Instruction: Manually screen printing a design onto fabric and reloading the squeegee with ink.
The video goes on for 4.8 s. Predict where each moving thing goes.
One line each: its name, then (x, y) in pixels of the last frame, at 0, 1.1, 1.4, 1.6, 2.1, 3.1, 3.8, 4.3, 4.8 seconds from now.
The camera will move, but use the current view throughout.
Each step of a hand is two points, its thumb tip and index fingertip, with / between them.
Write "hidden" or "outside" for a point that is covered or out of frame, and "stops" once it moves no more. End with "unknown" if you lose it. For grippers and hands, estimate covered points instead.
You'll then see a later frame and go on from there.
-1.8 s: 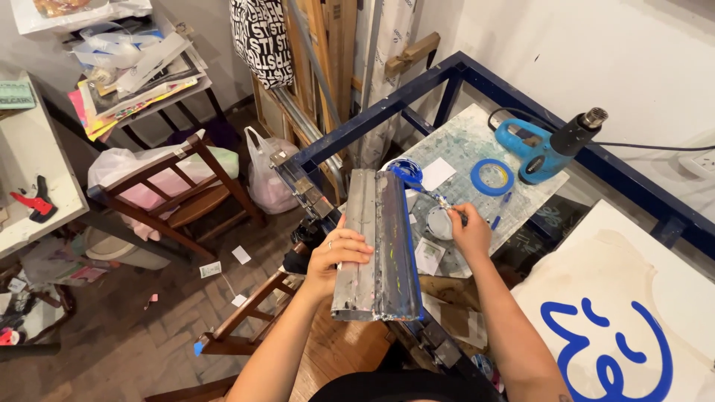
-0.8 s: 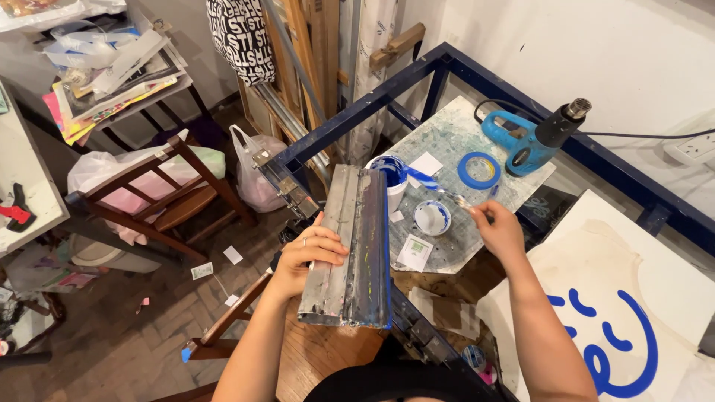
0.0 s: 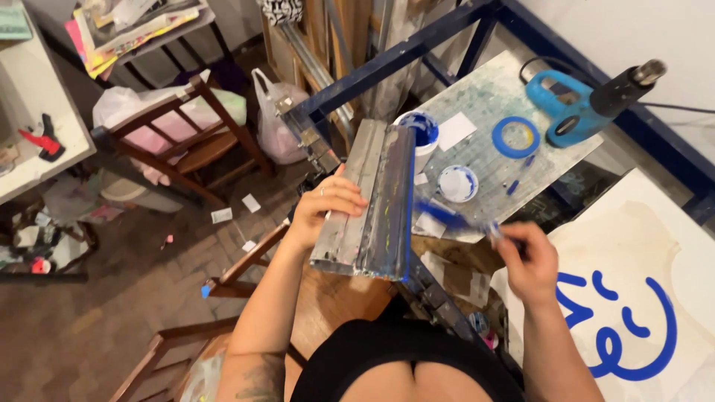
metal squeegee with blue-inked blade: (371, 201) (366, 203) (363, 201) (364, 199) (367, 199) (367, 202) (373, 205) (303, 156) (278, 173)
palette knife: (475, 226) (450, 155) (451, 155) (465, 166) (494, 231) (470, 202) (461, 144) (472, 137) (475, 173)
left hand: (354, 220)/(360, 215) (349, 220)/(355, 214) (342, 218)/(352, 212) (343, 216)/(353, 210) (353, 210)/(359, 213) (360, 214)/(363, 213) (360, 220)/(365, 214) (286, 156)/(271, 144) (226, 194)/(244, 182)
right hand: (501, 237)/(500, 231) (459, 169)/(466, 172) (465, 169)/(469, 174) (481, 180)/(485, 188) (531, 243)/(528, 238) (501, 213)/(505, 209) (483, 154)/(490, 156) (496, 155)/(507, 147) (488, 195)/(495, 192)

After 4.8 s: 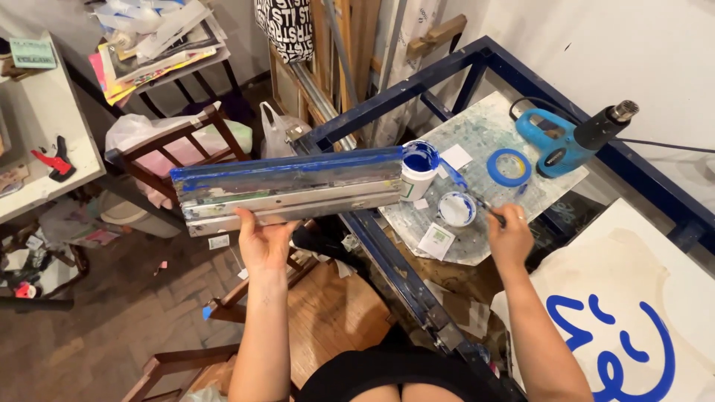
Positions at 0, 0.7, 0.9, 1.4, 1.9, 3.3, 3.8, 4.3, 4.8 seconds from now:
metal squeegee with blue-inked blade: (290, 190) (285, 188) (287, 191) (263, 204) (239, 217) hidden hidden outside outside
palette knife: (474, 195) (436, 180) (436, 179) (441, 185) (461, 186) outside outside outside outside
left hand: (241, 208)/(257, 198) (245, 207)/(244, 195) (252, 210)/(252, 203) (225, 224)/(228, 218) (203, 239)/(203, 239) unknown
right hand: (486, 216)/(493, 213) (452, 203)/(458, 200) (453, 203)/(459, 200) (450, 208)/(456, 201) (477, 210)/(474, 200) outside outside outside outside

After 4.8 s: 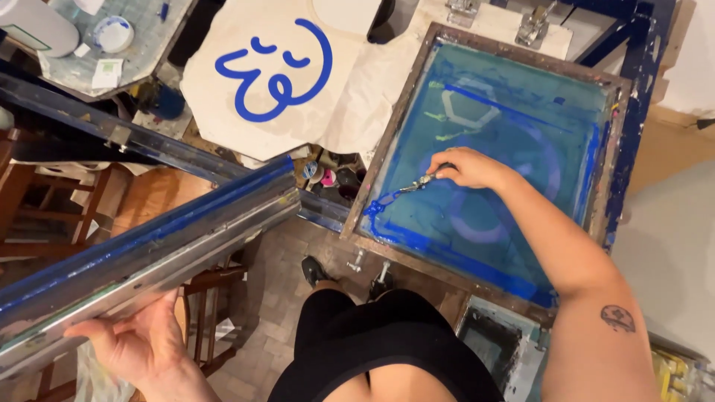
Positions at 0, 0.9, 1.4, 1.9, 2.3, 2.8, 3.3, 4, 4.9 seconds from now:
metal squeegee with blue-inked blade: (140, 266) (251, 168) (399, 109) (399, 138) (391, 152) (397, 159) stops
palette knife: (408, 188) (461, 224) (520, 250) (544, 260) (561, 263) (515, 186) (224, 20) (45, 2) (428, 143)
left hand: (69, 330)/(86, 281) (173, 183)/(187, 163) (379, 33)/(371, 34) (413, 79)/(407, 81) (408, 101)/(393, 105) (325, 115)/(332, 116) (93, 84)/(61, 72) (47, 21)/outside (202, 134)/(182, 98)
right hand: (438, 172)/(430, 177) (487, 205)/(478, 211) (552, 235)/(542, 242) (580, 248)/(569, 248) (603, 261)/(590, 258) (561, 189)/(550, 183) (256, 24)/(249, 11) (84, 14)/(71, 12) (421, 170)/(431, 174)

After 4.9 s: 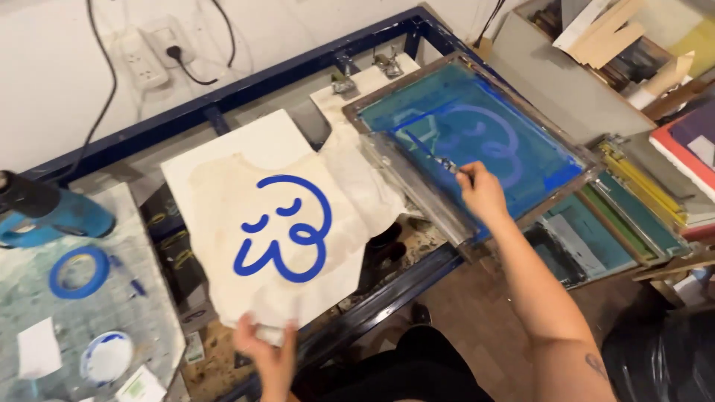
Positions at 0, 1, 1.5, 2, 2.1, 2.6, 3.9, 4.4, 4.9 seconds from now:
palette knife: (438, 159) (462, 119) (484, 102) (523, 134) (532, 140) (569, 176) (517, 170) (536, 150) (548, 140)
left hand: (290, 326)/(246, 320) (415, 272)/(383, 260) (401, 280)/(379, 264) (334, 277)/(340, 269) (336, 274)/(343, 268) (337, 273)/(347, 268) (536, 272)/(521, 268) (581, 294)/(557, 295) (586, 289)/(559, 292)
right hand: (456, 174)/(458, 172) (473, 132)/(473, 128) (489, 119)/(491, 109) (521, 154)/(527, 147) (526, 160)/(534, 154) (555, 194)/(565, 191) (523, 150)/(516, 150) (534, 129)/(530, 136) (541, 122)/(537, 130)

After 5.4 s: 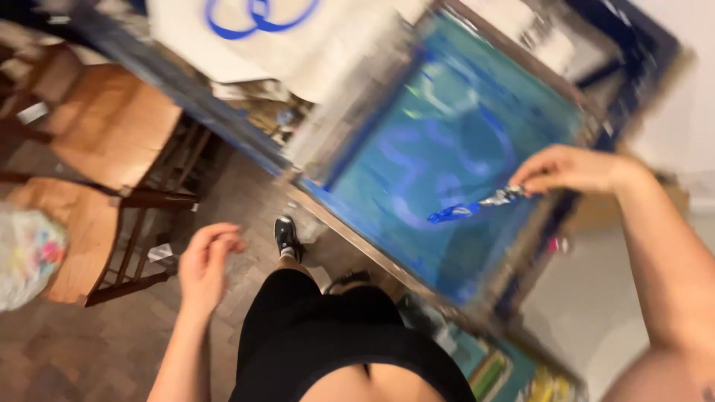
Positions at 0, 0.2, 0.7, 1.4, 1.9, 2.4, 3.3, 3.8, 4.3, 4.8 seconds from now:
palette knife: (489, 201) (427, 115) outside outside outside outside outside outside outside outside
left hand: (221, 237)/(234, 231) (219, 192)/(228, 186) outside outside outside outside outside outside outside outside
right hand: (523, 190)/(509, 189) (466, 118)/(453, 110) outside outside outside outside outside outside outside outside

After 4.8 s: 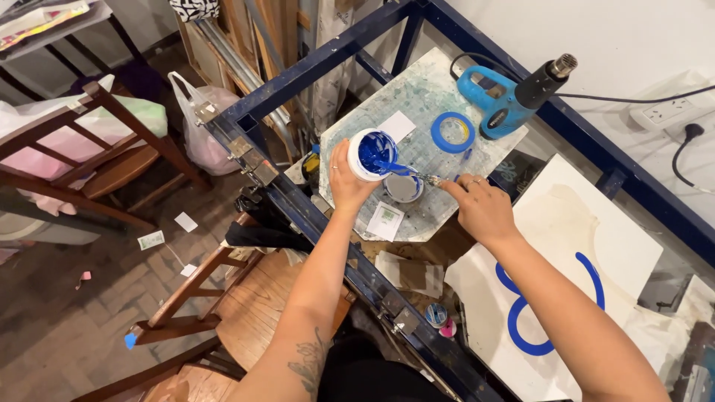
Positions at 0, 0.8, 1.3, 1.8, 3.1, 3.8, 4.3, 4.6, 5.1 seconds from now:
palette knife: (419, 175) (490, 210) outside outside hidden hidden hidden hidden hidden
white ink jar with green label: (370, 156) (350, 146) hidden hidden (352, 160) (345, 164) (337, 162) (349, 168) (377, 203)
white round jar lid: (403, 186) (403, 186) (403, 186) (403, 186) (414, 155) (350, 150) (345, 153) (369, 160) (417, 199)
left hand: (382, 170)/(347, 143) (372, 158)/(330, 138) unknown
right hand: (463, 194)/(444, 187) (521, 244)/(519, 232) outside outside (407, 175)/(410, 144) (337, 173)/(338, 132) (333, 177)/(335, 142) (354, 182)/(360, 141) (415, 190)/(409, 157)

